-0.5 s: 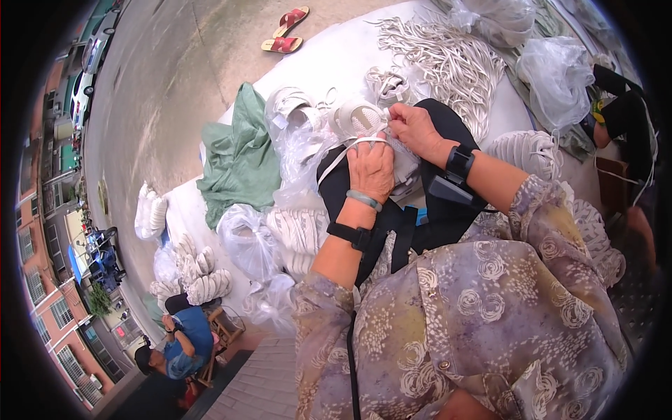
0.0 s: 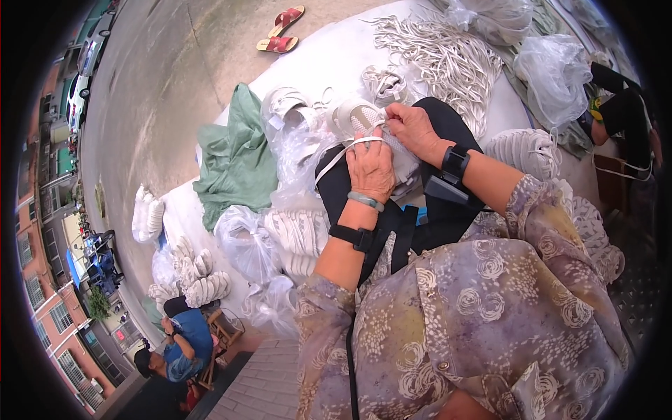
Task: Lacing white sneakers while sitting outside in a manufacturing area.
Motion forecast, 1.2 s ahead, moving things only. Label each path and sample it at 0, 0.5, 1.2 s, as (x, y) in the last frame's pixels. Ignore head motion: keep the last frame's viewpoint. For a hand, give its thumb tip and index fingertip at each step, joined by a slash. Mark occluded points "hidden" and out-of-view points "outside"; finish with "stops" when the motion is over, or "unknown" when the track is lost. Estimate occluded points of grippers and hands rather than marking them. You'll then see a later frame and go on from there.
left hand: (387, 154)/(384, 147) (388, 153)/(385, 145) (350, 153)/(353, 153)
right hand: (389, 120)/(387, 116) (385, 125)/(383, 120) (385, 157)/(379, 149)

